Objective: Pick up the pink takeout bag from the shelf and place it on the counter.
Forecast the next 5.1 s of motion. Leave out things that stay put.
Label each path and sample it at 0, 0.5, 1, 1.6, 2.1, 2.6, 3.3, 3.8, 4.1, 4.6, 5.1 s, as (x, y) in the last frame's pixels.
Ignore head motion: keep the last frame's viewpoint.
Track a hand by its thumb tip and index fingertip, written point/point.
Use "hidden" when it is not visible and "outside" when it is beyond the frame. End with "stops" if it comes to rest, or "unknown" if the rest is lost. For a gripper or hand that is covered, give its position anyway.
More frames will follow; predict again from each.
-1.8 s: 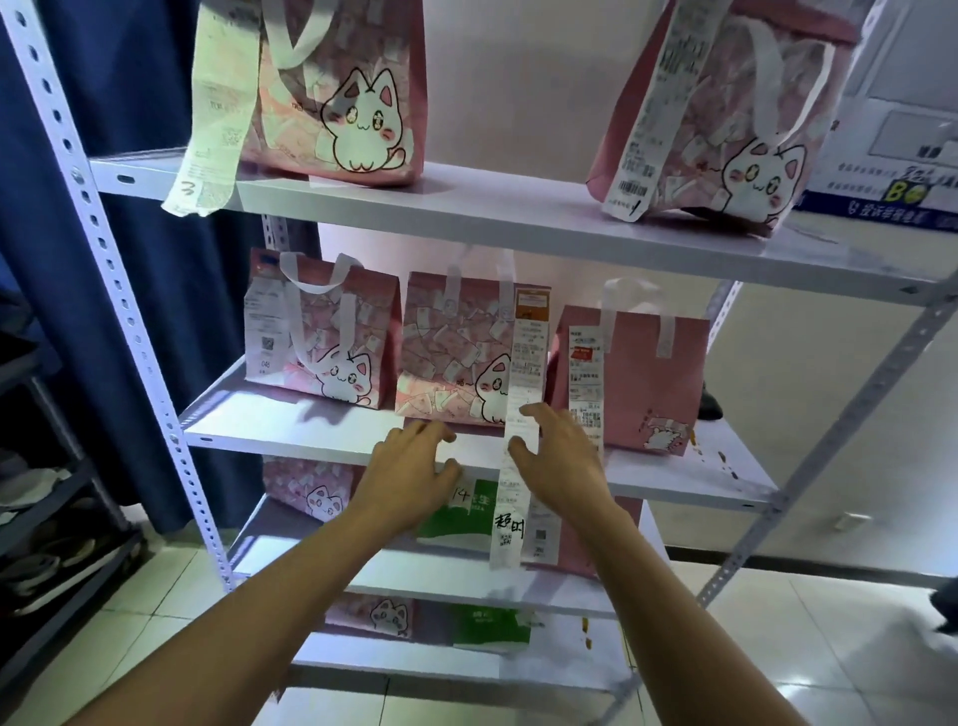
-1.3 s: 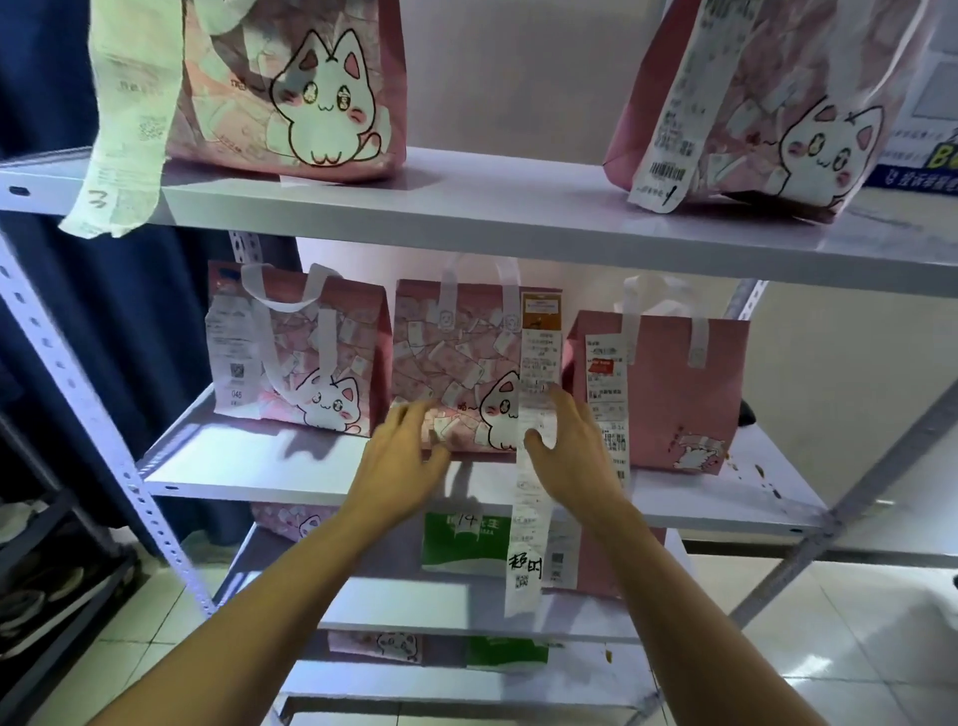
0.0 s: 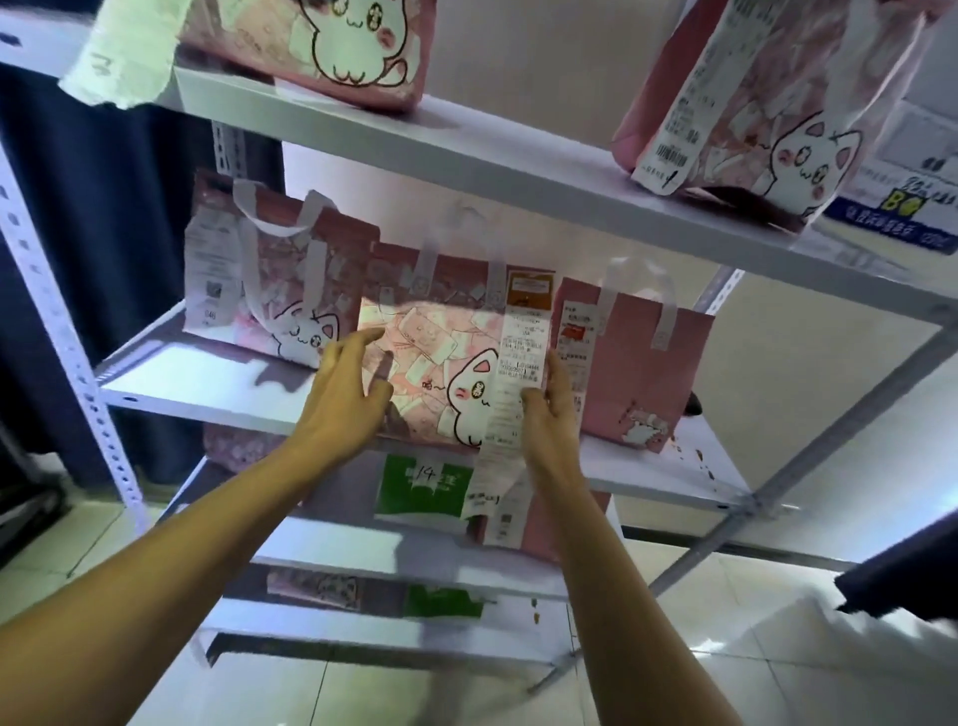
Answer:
pink cat-print takeout bag with long receipt: (454, 352) (509, 405) (758, 528) outside outside outside outside outside outside outside outside
left hand: (390, 363)/(384, 329) (441, 421)/(438, 391) (658, 526)/(675, 495) outside outside outside outside outside outside outside outside
right hand: (526, 392)/(547, 352) (606, 464)/(624, 428) (881, 620)/(906, 590) outside outside outside outside outside outside outside outside

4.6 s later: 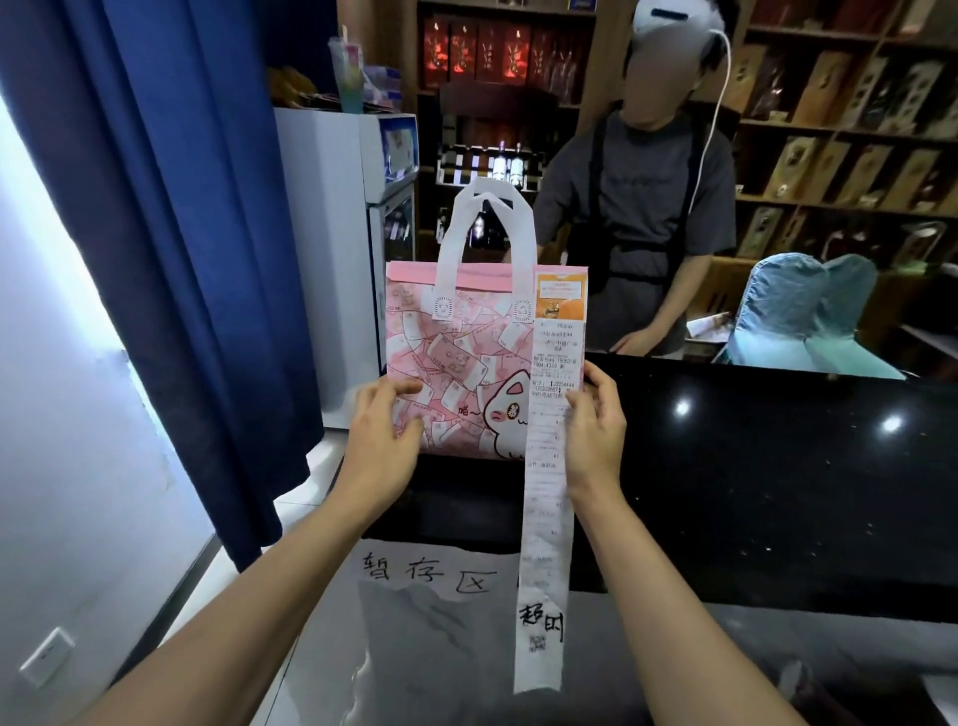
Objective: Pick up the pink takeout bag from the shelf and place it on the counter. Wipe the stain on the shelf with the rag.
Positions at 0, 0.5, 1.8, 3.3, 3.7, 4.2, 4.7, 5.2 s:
pink cat-print takeout bag with long receipt: (484, 361) (486, 346) (492, 340) (563, 412) hidden hidden hidden hidden
left hand: (420, 412)/(426, 388) (418, 402)/(427, 375) (422, 399)/(427, 376) outside unknown
right hand: (575, 390)/(574, 365) (577, 369)/(573, 355) (573, 380)/(588, 362) outside unknown

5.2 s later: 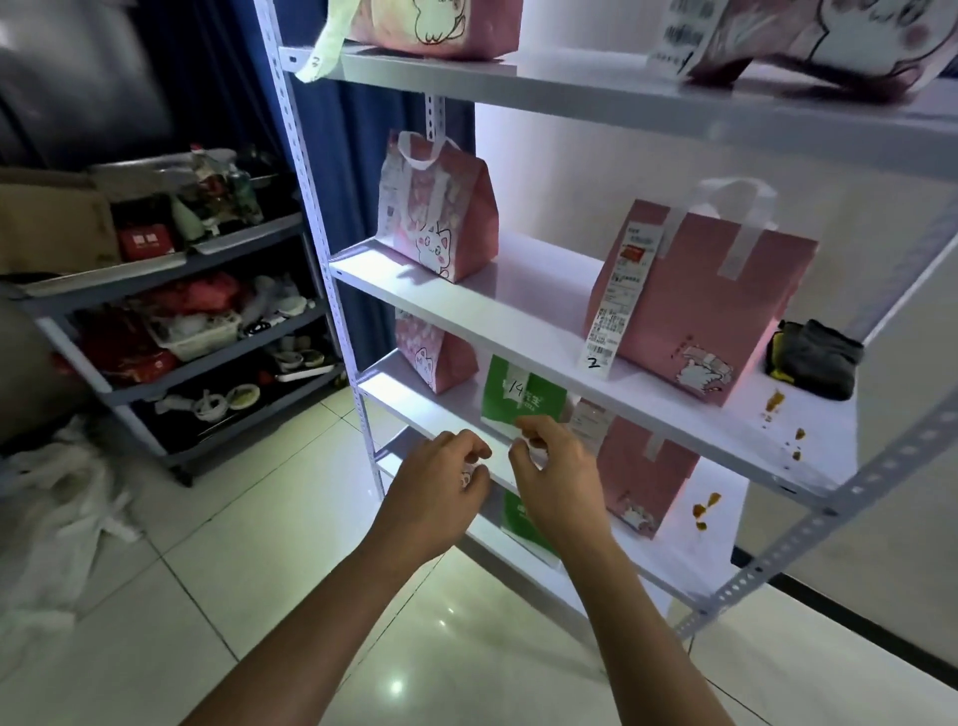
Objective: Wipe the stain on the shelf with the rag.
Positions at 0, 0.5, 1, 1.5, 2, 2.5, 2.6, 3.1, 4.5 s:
black and yellow rag: (814, 358) (814, 358) (814, 358) (814, 358) (816, 345) (808, 350) (806, 344) (795, 369) outside
left hand: (484, 460)/(490, 448) (583, 402)/(589, 396) (684, 395)/(695, 388) (724, 382)/(739, 381) (701, 388)/(715, 386) (697, 388)/(709, 390) (702, 385)/(714, 386) (718, 396)/(730, 397) outside
right hand: (518, 439)/(517, 417) (608, 393)/(611, 378) (744, 389)/(754, 375) (808, 331)/(799, 345) (783, 350)/(821, 341) (809, 364)/(819, 353) (815, 361)/(826, 347) (800, 395)/(830, 375) outside

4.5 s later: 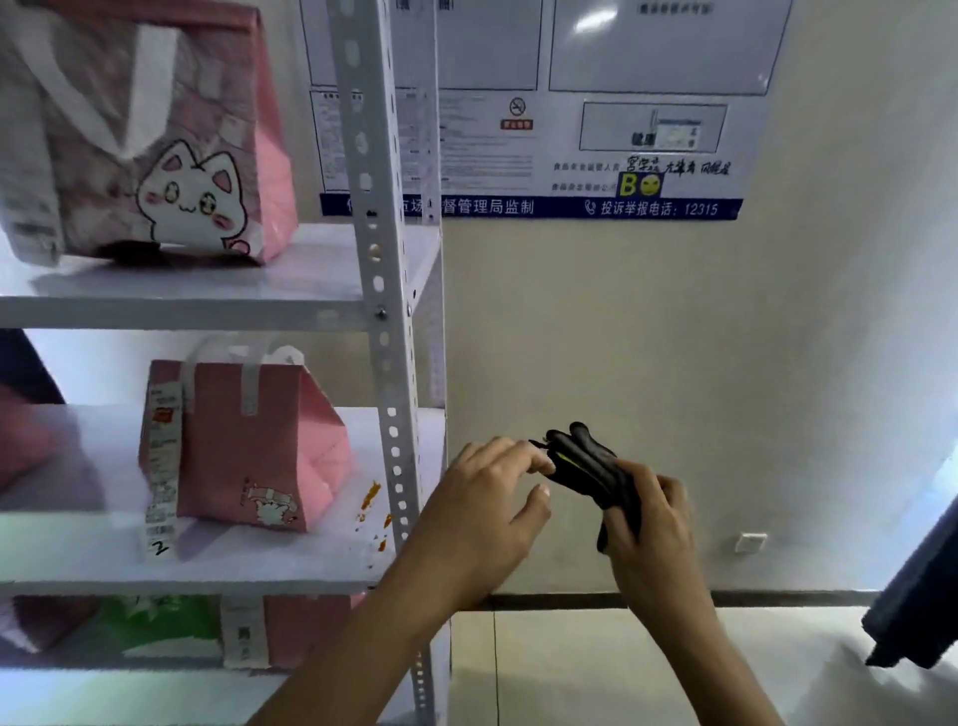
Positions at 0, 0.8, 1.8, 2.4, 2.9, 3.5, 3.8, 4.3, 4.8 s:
black and yellow rag: (593, 470) (520, 218) (391, 239) (373, 237) (399, 227) (409, 235) (414, 241) (422, 231) (411, 241)
left hand: (548, 474)/(557, 460) (511, 297)/(480, 267) (456, 278)/(423, 270) (450, 285)/(420, 266) (447, 292)/(419, 269) (451, 286)/(416, 270) (447, 291)/(418, 271) (453, 285)/(420, 266) (459, 288)/(418, 273)
right hand: (614, 503)/(608, 459) (537, 234)/(524, 202) (394, 229)/(356, 234) (384, 220)/(351, 235) (407, 215)/(377, 226) (410, 231)/(374, 230) (411, 227)/(382, 235) (418, 220)/(407, 225) (406, 224)/(381, 236)

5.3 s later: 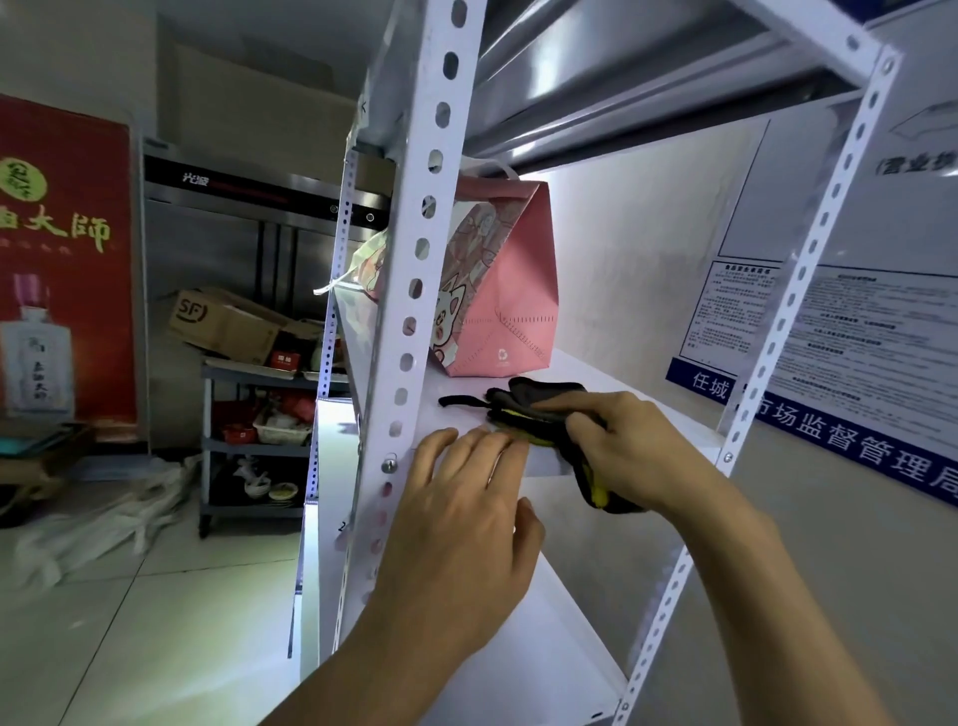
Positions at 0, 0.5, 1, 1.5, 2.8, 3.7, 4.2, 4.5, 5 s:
black and yellow rag: (549, 419) (560, 423) (613, 406) (593, 432) (523, 655) (418, 674) (384, 694) (434, 688) (409, 693)
left hand: (519, 506)/(515, 454) (519, 509)/(515, 453) (521, 499)/(517, 453) (501, 500)/(510, 445) outside/(474, 696) outside outside outside outside
right hand: (573, 408)/(531, 397) (578, 415)/(534, 402) (622, 391)/(598, 393) (620, 442)/(582, 410) (548, 672)/(519, 630) (434, 691)/(401, 657) (411, 702)/(358, 702) (454, 694)/(405, 682) (420, 712)/(381, 680)

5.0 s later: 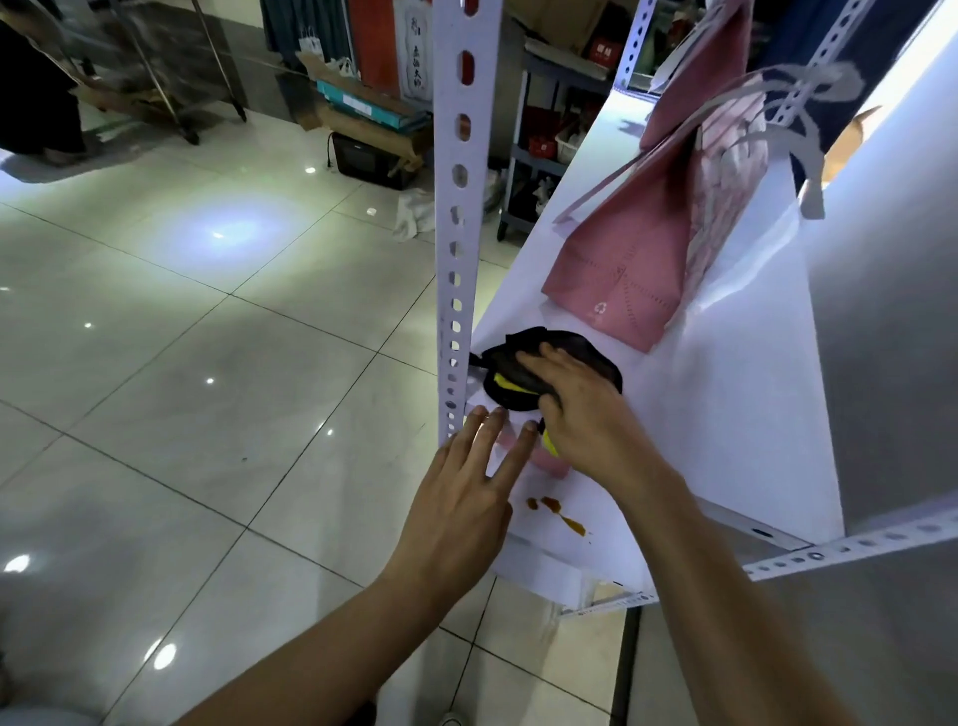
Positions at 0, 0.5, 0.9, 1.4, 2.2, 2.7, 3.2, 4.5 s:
black and yellow rag: (546, 373) (573, 392) (598, 404) (651, 423) (531, 365) (720, 431) (716, 491) (599, 550)
left hand: (483, 496)/(522, 425) (481, 501)/(519, 430) (480, 501)/(521, 428) (481, 502)/(521, 429) (482, 503)/(520, 426) (479, 509)/(521, 429) (483, 509)/(520, 429) (493, 568)/(496, 518)
right hand: (549, 392)/(525, 347) (570, 403)/(553, 355) (591, 419)/(578, 368) (643, 446)/(635, 396) (524, 376)/(490, 338) (711, 440)/(697, 397) (715, 518)/(706, 461) (609, 571)/(602, 529)

